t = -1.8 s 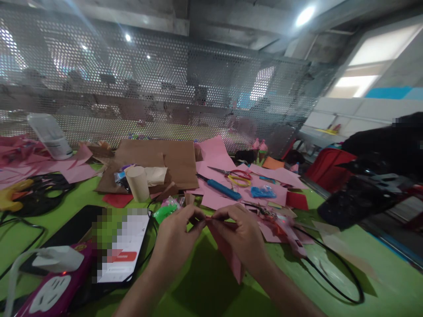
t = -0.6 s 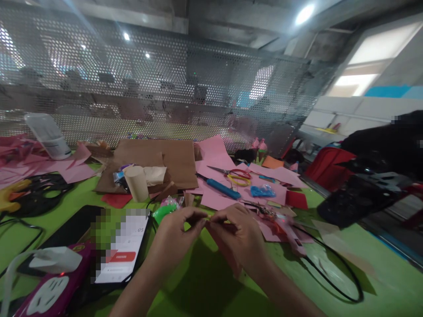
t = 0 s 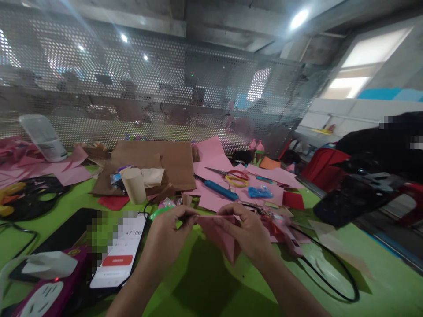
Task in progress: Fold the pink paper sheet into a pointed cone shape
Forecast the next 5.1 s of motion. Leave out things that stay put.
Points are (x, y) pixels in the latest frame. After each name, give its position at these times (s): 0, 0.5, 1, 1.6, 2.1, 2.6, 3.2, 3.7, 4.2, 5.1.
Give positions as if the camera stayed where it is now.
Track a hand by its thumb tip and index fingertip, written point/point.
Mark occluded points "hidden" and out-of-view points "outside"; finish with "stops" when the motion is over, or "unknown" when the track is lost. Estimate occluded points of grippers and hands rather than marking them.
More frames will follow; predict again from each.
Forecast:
pink paper sheet: (221, 237) (217, 240) (215, 240) (214, 240) (213, 240) (209, 223) (208, 220) (205, 218) (214, 243) (218, 241)
left hand: (193, 216)/(199, 217) (198, 221)/(204, 225) (200, 223)/(205, 229) (198, 223)/(202, 233) (202, 222)/(206, 232) (198, 212)/(201, 218) (194, 209)/(192, 222) (193, 207)/(191, 221) (206, 227)/(204, 238) (203, 226)/(201, 239)
right hand: (215, 216)/(218, 216) (212, 221)/(214, 220) (212, 222)/(213, 223) (211, 222)/(213, 220) (211, 222)/(213, 222) (231, 205)/(221, 202) (226, 208)/(220, 205) (216, 217)/(217, 217) (212, 221)/(213, 222) (215, 219)/(217, 221)

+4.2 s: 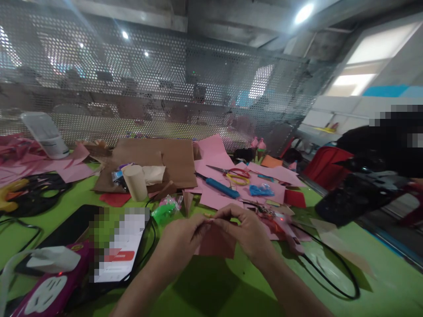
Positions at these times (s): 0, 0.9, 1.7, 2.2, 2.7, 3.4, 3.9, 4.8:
pink paper sheet: (215, 240) (220, 239) (223, 227) stops
left hand: (207, 224)/(205, 236) (205, 223)/(202, 236) (193, 214)/(193, 220) (189, 212)/(189, 218) (187, 208)/(187, 215) (193, 213)/(192, 209) (191, 214)/(190, 217) (188, 213)/(193, 211)
right hand: (214, 218)/(214, 219) (217, 217)/(218, 218) (226, 208)/(227, 213) (228, 207)/(228, 212) (228, 207)/(228, 211) (227, 206)/(227, 210) (227, 207)/(226, 211) (226, 209)/(226, 214)

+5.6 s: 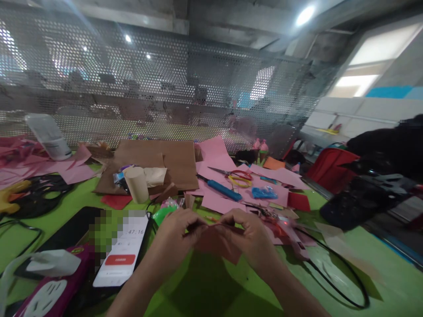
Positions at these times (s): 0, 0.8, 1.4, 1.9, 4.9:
pink paper sheet: (217, 242) (212, 227) (216, 235) (218, 244) (216, 239)
left hand: (202, 225)/(206, 230) (198, 210)/(194, 224) (203, 215)/(202, 226) (205, 218)/(205, 229) (206, 214)/(212, 217)
right hand: (217, 224)/(219, 227) (238, 214)/(225, 202) (231, 225)/(223, 213) (231, 223)/(221, 220) unknown

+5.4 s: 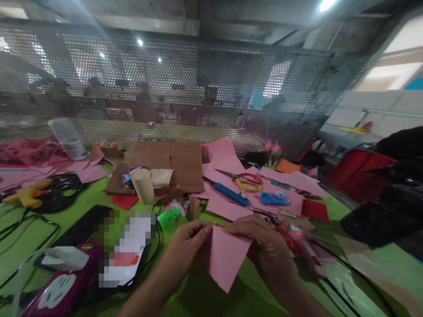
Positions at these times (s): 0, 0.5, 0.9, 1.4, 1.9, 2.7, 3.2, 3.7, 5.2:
pink paper sheet: (223, 255) (229, 262) (227, 260) (226, 259) (217, 245) (213, 237) (216, 241) (220, 248) (228, 258)
left hand: (215, 225)/(219, 234) (219, 230)/(225, 234) (220, 230)/(225, 235) (214, 228)/(219, 229) (207, 220)/(209, 216) (210, 221)/(206, 221) (214, 224)/(210, 226) (215, 228)/(213, 224) (216, 232)/(214, 241)
right hand: (230, 235)/(227, 232) (230, 234)/(225, 236) (229, 237)/(221, 231) (231, 235)/(218, 230) (234, 234)/(219, 226) (236, 230)/(233, 218) (240, 232)/(236, 227) (241, 230)/(238, 226) (247, 229)/(244, 221)

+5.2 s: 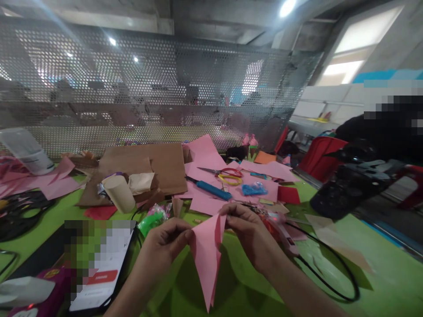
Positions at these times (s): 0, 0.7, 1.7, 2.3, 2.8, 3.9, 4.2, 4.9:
pink paper sheet: (208, 253) (210, 250) (212, 256) (214, 264) (213, 265) (194, 246) (190, 243) (185, 228)
left hand: (195, 229)/(194, 238) (193, 232)/(197, 237) (196, 237)/(200, 221) (198, 238)/(208, 238) (203, 236)/(210, 240) (187, 221)/(188, 228) (186, 218)/(184, 229) (175, 212)/(176, 222)
right hand: (225, 221)/(222, 214) (227, 209)/(222, 208) (214, 222)/(220, 221) (208, 231)/(209, 232) (205, 230)/(212, 235) (212, 222)/(217, 231) (217, 213)/(218, 228) (174, 186)/(169, 185)

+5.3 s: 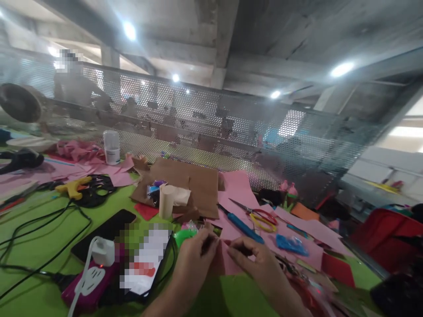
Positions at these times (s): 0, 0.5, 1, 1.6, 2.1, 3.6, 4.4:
left hand: (216, 240)/(220, 245) (220, 241)/(222, 247) (226, 251)/(221, 251) (222, 261)/(221, 256) (220, 269)/(222, 269) (214, 235)/(215, 246) (219, 253)/(214, 258)
right hand: (228, 247)/(230, 255) (235, 247)/(239, 252) (233, 249)/(238, 256) (233, 246)/(232, 242) (230, 248)/(228, 253) (237, 247)/(240, 260) (233, 252)/(232, 252)

